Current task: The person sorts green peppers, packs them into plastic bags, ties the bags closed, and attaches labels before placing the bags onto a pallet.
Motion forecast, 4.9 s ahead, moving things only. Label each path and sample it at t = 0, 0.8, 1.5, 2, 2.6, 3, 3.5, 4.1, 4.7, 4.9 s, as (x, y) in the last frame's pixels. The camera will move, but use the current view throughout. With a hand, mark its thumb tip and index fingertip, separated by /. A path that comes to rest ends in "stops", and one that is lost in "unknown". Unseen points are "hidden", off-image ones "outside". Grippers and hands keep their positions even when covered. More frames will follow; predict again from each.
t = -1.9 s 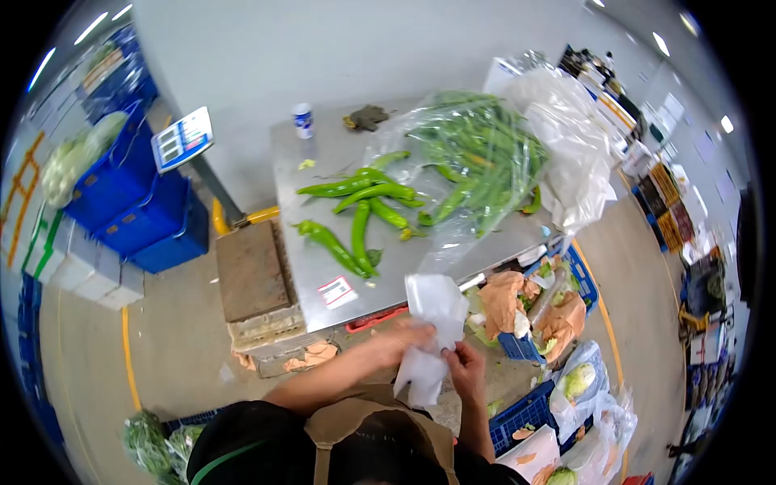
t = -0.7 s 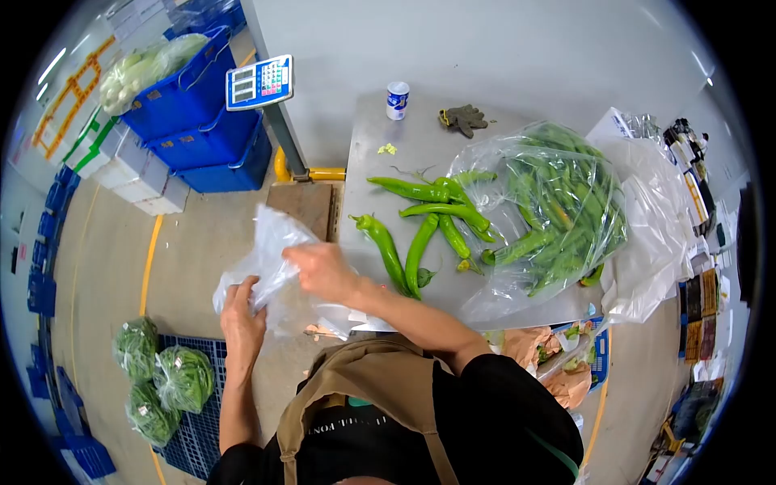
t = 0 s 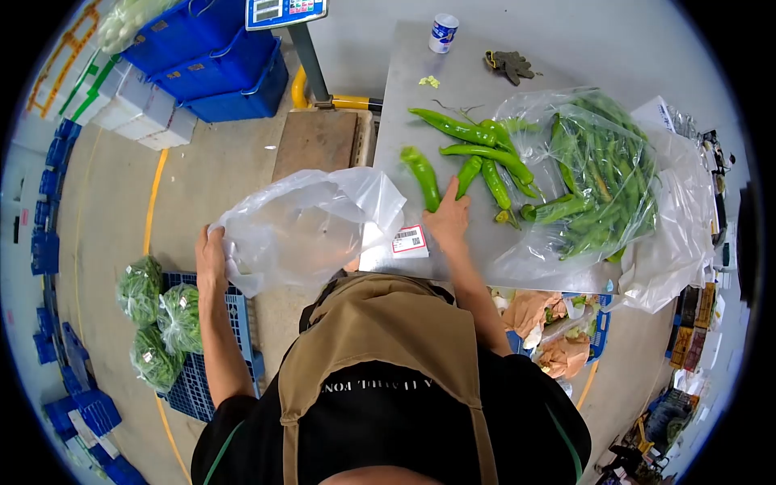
small translucent plastic bag: (306, 228) (317, 184) (292, 198) (294, 191) (286, 187) (298, 189) (285, 158) (298, 138) (307, 142) (307, 142)
pair of long green peppers: (441, 182) (396, 219) (346, 204) (313, 194) (298, 180) (289, 172) (298, 151) (302, 139) (314, 138) (315, 138)
pair of long green peppers: (472, 141) (472, 141) (472, 141) (451, 140) (353, 202) (329, 192) (282, 164) (296, 146) (313, 142) (314, 142)
long green pepper: (496, 186) (496, 186) (496, 186) (496, 186) (496, 186) (496, 186) (496, 186) (490, 173) (484, 161) (497, 162)
left hand: (219, 227)/(222, 223) (262, 172)/(261, 178) (284, 169)/(300, 157) (271, 164)/(283, 150) (290, 182)/(298, 154) (240, 191)/(252, 160) (237, 168)/(240, 168) (268, 144)/(259, 157) (279, 146)/(268, 158) (278, 150)/(280, 158)
right hand: (422, 213)/(459, 178) (415, 266)/(406, 200) (277, 190)/(274, 193) (475, 156)/(463, 121) (329, 201)/(328, 203) (317, 162)/(324, 174) (322, 112)/(330, 113) (464, 132)/(480, 113) (486, 180)/(494, 173) (494, 174)/(501, 171)

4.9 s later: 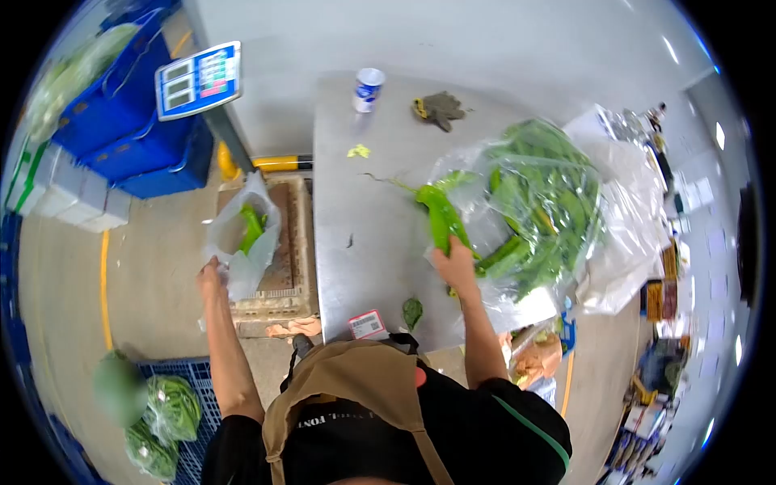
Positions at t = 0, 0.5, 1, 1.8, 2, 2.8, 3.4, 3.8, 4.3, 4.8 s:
small translucent plastic bag: (245, 236) (244, 241) (245, 234) (234, 239) (203, 257) (352, 289) (371, 262) (373, 277) (372, 266) (388, 285)
pair of long green peppers: (251, 227) (233, 245) (234, 233) (227, 236) hidden hidden hidden hidden hidden hidden
pair of long green peppers: (251, 233) (225, 245) (222, 234) (218, 226) hidden hidden hidden hidden hidden hidden
long green pepper: (440, 230) (256, 252) (246, 236) (242, 236) hidden hidden hidden hidden hidden hidden
left hand: (218, 252)/(221, 258) (213, 270)/(222, 266) (198, 265)/(211, 264) (179, 270)/(190, 266) (135, 305)/(134, 286) (313, 327)/(292, 154) (349, 191)/(355, 182) (378, 245)/(379, 245) (336, 190)/(337, 190) (409, 232)/(421, 211)
right hand: (440, 251)/(446, 245) (251, 235)/(250, 243) (282, 239)/(288, 228) (257, 188)/(260, 191) (230, 187)/(227, 194) (466, 336)/(403, 190) (423, 237)/(413, 224) (428, 260)/(431, 259) (403, 319)/(418, 319) (464, 227)/(419, 184)

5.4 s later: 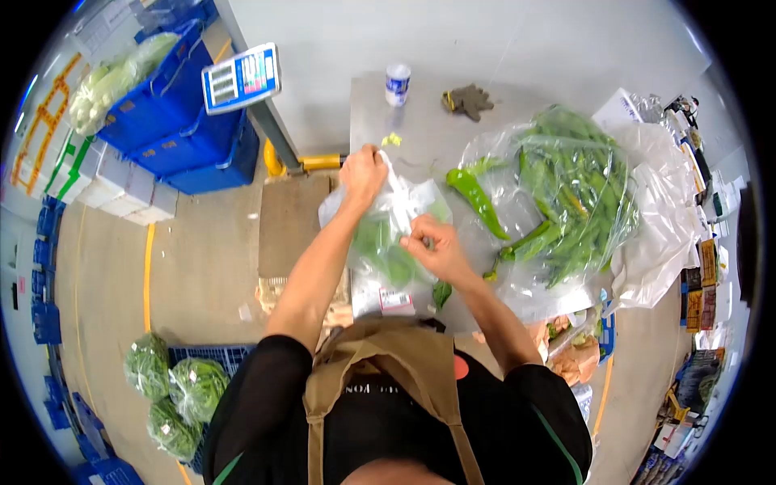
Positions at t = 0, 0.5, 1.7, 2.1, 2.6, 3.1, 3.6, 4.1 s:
small translucent plastic bag: (388, 230) (392, 232) (392, 232) (392, 232) (392, 232) (392, 232) (399, 242) (398, 242)
red-bordered barcode label: (395, 301) (395, 301) (402, 311) (417, 305) (455, 300) (555, 308) (566, 314) (547, 270)
white label backing paper: hidden hidden (405, 322) (421, 313) (467, 302) (522, 254) (456, 212) (445, 194)
left hand: (375, 154)/(376, 151) (355, 278)/(349, 280) (402, 305)/(401, 298) (420, 299)/(425, 293) (464, 296)/(467, 291) (504, 243)/(508, 240) (432, 227)/(441, 223) (429, 198)/(431, 196)
right hand: (407, 238)/(420, 243) (439, 296)/(438, 290) (413, 310)/(416, 304) (437, 298)/(440, 294) (474, 298)/(477, 292) (571, 323)/(562, 324) (576, 324)/(574, 322) (555, 286)/(554, 282)

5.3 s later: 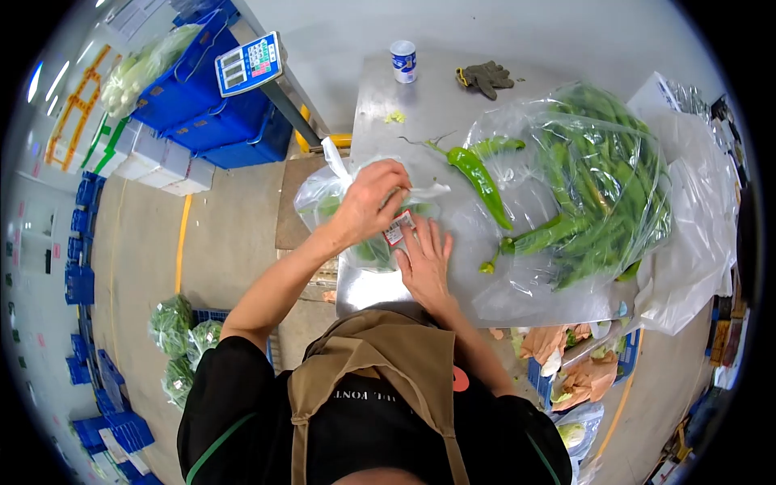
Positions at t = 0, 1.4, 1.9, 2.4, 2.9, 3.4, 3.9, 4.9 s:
small translucent plastic bag: (358, 212) (228, 315) (196, 350) stops
red-bordered barcode label: (399, 228) (199, 310) hidden hidden hidden hidden hidden hidden
white label backing paper: (426, 193) (275, 263) (242, 321) (283, 372) (440, 455) (459, 474) (531, 430) hidden
left hand: (402, 193)/(406, 185) (171, 324)/(171, 321) (198, 348)/(202, 349) (272, 346)/(275, 347) (339, 361)/(341, 364) (411, 388)/(413, 386) (511, 374)/(514, 368) (495, 194)/(482, 203)
right hand: (397, 255)/(398, 230) (272, 263)/(276, 261) (239, 320)/(242, 316) (277, 375)/(285, 364) (434, 456)/(442, 453) (463, 476)/(453, 472) (536, 430)/(532, 425) (533, 305)/(532, 283)

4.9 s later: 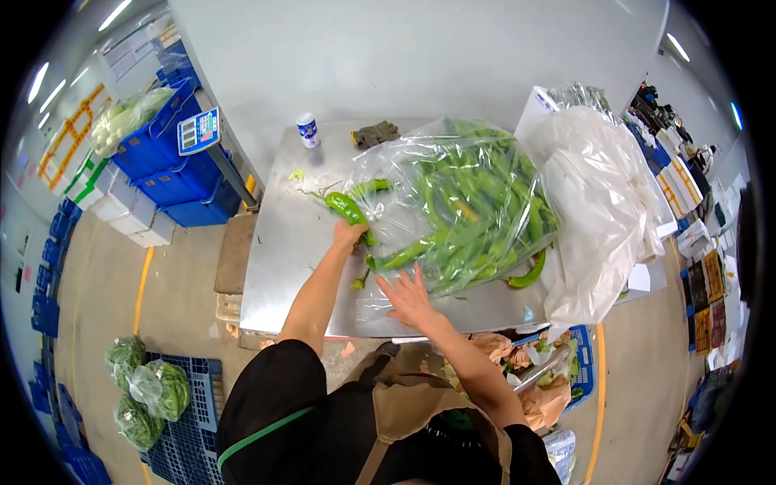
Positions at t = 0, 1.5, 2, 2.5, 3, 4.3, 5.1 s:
two green peppers, one thin and one thick: (529, 273) (529, 273) (529, 273) (529, 273) (529, 273) (533, 273) (525, 253)
handful of large green peppers: hidden hidden hidden hidden hidden (536, 201) (553, 241)
left hand: (366, 224)/(358, 233) (348, 161)/(349, 161) (499, 350)/(505, 341) (560, 401)/(561, 397) (535, 260)/(550, 254) (529, 284)/(534, 265) (535, 258)/(530, 252)
right hand: (392, 305)/(383, 282) (411, 316)/(421, 317) (481, 456)/(473, 449) outside (528, 438)/(528, 433) (535, 223)/(545, 200) (541, 258)/(547, 239)

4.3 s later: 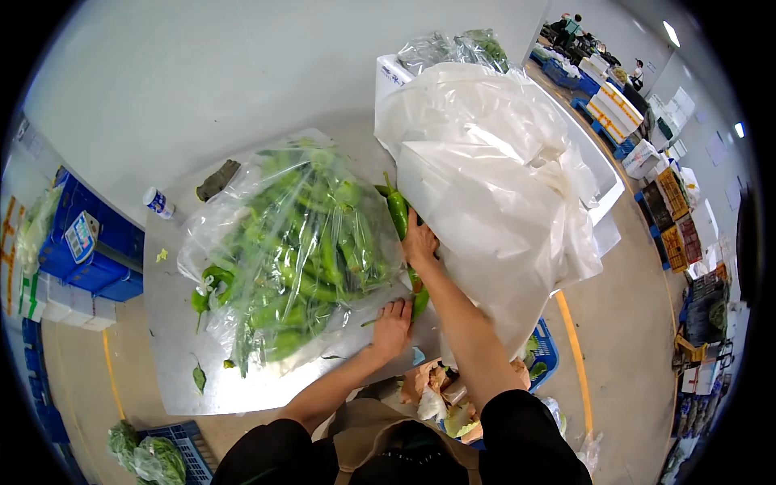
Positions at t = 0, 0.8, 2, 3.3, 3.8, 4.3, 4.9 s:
two green peppers, one thin and one thick: (417, 303) (403, 280) (319, 404) (203, 367) (205, 362) (198, 352) (198, 346)
handful of large green peppers: (399, 216) (428, 267) (353, 409) (176, 345) stops
green pepper with orange tip: hidden hidden (408, 330) hidden hidden (437, 281) (276, 337)
left hand: (408, 324)/(410, 302) (408, 293)/(404, 282) (343, 421)/(326, 389) (199, 367)/(201, 354) (197, 354)/(205, 350) (187, 346)/(199, 338) (185, 344)/(198, 315)
right hand: (409, 239)/(416, 206) (419, 289)/(425, 260) (353, 417)/(342, 388) (349, 283)/(345, 276) (417, 248)/(420, 241) (425, 273)/(423, 270) (251, 311)/(232, 307)

